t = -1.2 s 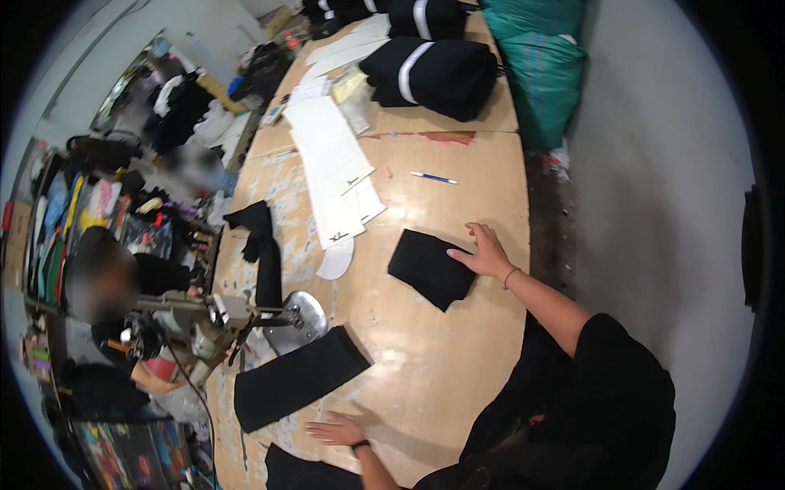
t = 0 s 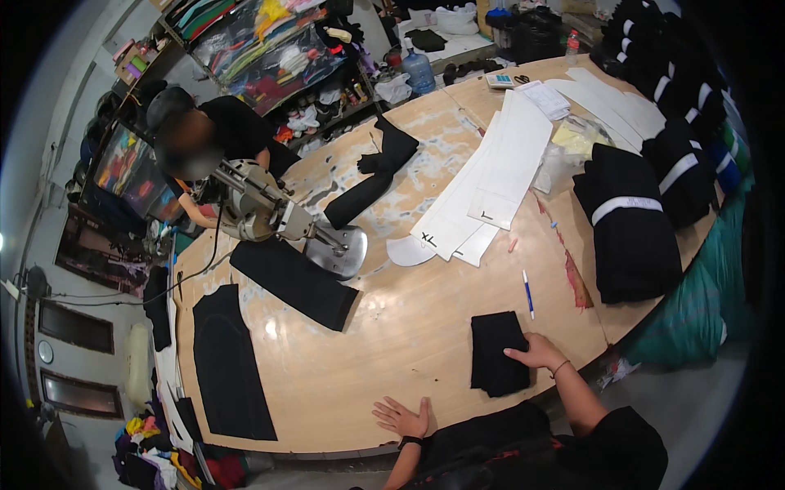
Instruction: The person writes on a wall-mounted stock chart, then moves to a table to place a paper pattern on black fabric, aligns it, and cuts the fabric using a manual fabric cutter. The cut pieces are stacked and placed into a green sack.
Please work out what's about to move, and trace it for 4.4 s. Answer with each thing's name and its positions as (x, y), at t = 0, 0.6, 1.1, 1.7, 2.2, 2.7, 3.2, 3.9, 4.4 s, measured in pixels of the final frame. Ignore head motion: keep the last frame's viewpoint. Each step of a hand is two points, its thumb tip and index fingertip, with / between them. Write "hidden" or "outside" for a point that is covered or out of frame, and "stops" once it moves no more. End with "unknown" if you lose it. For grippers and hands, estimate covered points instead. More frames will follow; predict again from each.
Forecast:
long bunch of black fabric offcuts: (367, 190) (375, 175) (379, 185) (418, 164) (472, 312) (456, 330) (459, 332) (449, 336) (403, 365)
small pointed black fabric offcut: (391, 134) (391, 134) (391, 134) (391, 134) (391, 134) (391, 134) (436, 155) hidden hidden
left hand: (419, 399)/(378, 398) (430, 405)/(382, 404) (442, 414)/(386, 414) (444, 398)/(387, 396) (472, 359)/(430, 347) (450, 347)/(433, 351) (450, 350)/(432, 353) (412, 341)/(408, 342) (389, 364)/(390, 351)
right hand: (508, 356)/(521, 340) (380, 156)/(392, 138) (389, 169)/(387, 156) (433, 134)/(437, 134) (479, 329)/(483, 307) (436, 217)/(430, 194) (429, 173)/(427, 166) (464, 337)/(466, 304) (400, 379)/(410, 344)

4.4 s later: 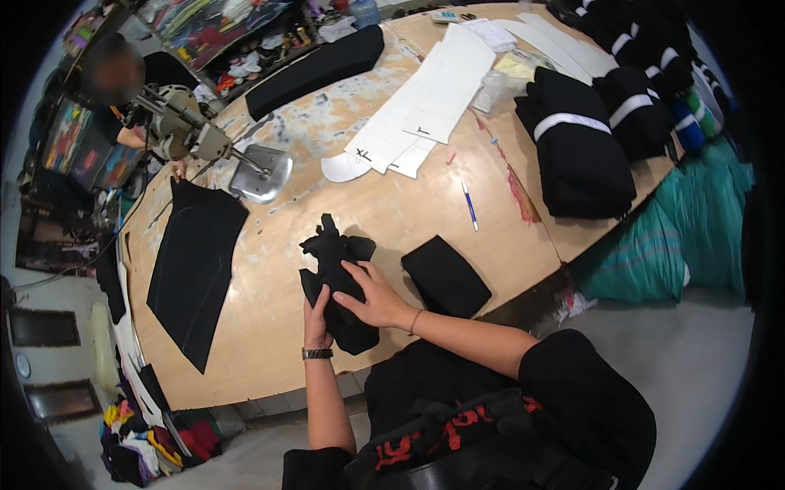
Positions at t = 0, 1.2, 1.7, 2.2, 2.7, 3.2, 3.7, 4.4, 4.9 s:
small stack of black fabric pieces: (445, 278) (460, 287) (655, 276) hidden hidden hidden hidden hidden hidden
long bunch of black fabric offcuts: (342, 288) (418, 278) (657, 253) hidden hidden hidden hidden hidden hidden
left hand: (326, 287)/(328, 275) (419, 301)/(413, 266) (662, 304)/(664, 243) unknown
right hand: (339, 300)/(347, 263) (436, 311)/(474, 283) (644, 300)/(660, 284) unknown

